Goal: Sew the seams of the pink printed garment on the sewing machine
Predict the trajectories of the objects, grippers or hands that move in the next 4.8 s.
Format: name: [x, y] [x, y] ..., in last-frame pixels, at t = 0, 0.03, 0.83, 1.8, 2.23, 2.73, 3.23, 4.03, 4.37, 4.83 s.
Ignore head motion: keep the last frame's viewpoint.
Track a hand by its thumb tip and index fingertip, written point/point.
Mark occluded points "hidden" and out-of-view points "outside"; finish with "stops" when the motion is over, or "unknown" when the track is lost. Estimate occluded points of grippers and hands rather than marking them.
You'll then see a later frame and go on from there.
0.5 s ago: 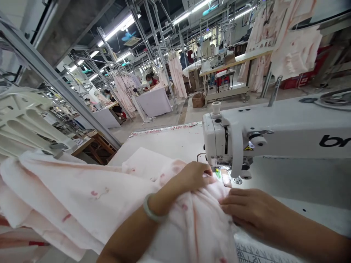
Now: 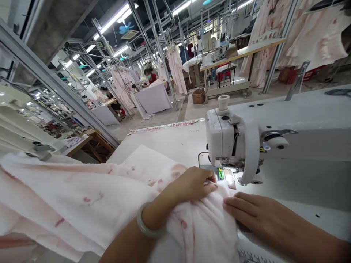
pink printed garment: [137, 205] [137, 205] [140, 206] [140, 202] [140, 203] [141, 203] [145, 209] [144, 200] [146, 201] [148, 198]
left hand: [214, 187]/[216, 188] [214, 187]/[216, 187] [219, 184]/[214, 183] [216, 178]/[214, 178] [213, 175]/[213, 174] [217, 193]/[220, 183] [217, 210]/[223, 216] [223, 195]/[223, 185] [215, 224]/[221, 206] [214, 185]/[214, 180]
right hand: [244, 208]/[224, 211] [246, 208]/[225, 210] [235, 203]/[232, 206] unknown

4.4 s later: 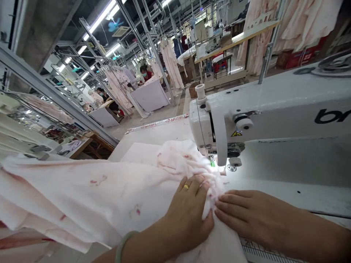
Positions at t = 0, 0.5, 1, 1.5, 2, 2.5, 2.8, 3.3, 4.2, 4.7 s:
left hand: [206, 207]/[213, 191] [205, 172]/[205, 168] [200, 175]/[207, 174] [206, 178]/[209, 177] [207, 180]/[206, 185] [205, 188]/[209, 190] [208, 190]/[211, 190] [208, 187]/[212, 188] [208, 180]/[210, 184] [213, 187]/[217, 186]
right hand: [227, 218]/[216, 221] [224, 190]/[216, 190] [219, 185]/[214, 184] [225, 196]/[213, 192] [230, 195]/[220, 202] [229, 194]/[220, 202] [227, 194]/[223, 203] [227, 194]/[220, 201] [226, 196]/[220, 202] [229, 198]/[225, 207]

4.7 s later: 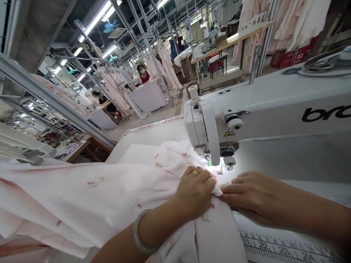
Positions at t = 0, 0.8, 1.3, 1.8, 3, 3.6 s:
pink printed garment: [139, 192] [138, 190] stops
left hand: [209, 187]/[213, 185] [206, 190]/[214, 184] [202, 174]/[208, 174] [202, 171]/[208, 173] [217, 194]/[212, 181] [212, 182]/[211, 175]
right hand: [225, 196]/[222, 205] [222, 181]/[214, 183] [227, 180]/[216, 183] [223, 195]/[199, 190] [228, 180]/[210, 178] [222, 170]/[216, 168]

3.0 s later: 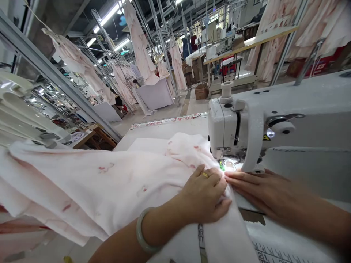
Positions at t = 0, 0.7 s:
left hand: [231, 201]/[224, 187] [225, 188]/[223, 181]
right hand: [244, 188]/[223, 184] [240, 177]/[230, 174]

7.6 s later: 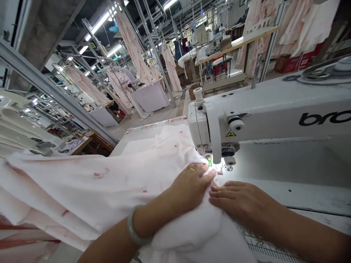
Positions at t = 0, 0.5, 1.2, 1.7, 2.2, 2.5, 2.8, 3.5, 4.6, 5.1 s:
pink printed garment: [143, 181] [142, 181] [142, 181] [141, 172] stops
left hand: [207, 182]/[215, 173] [206, 186]/[215, 180] [222, 204]/[214, 183] [203, 168]/[194, 181] [212, 186]/[204, 193] [207, 194]/[207, 195] [205, 182]/[212, 180] [211, 189]/[212, 189] [204, 171]/[205, 175] [208, 177]/[206, 176]
right hand: [217, 196]/[213, 208] [217, 192]/[212, 203] [221, 177]/[216, 184] [217, 189]/[212, 193] [221, 207]/[221, 214] [218, 193]/[223, 199] [218, 189]/[217, 192] [220, 183]/[214, 184] [227, 176]/[213, 180] [223, 177]/[215, 184]

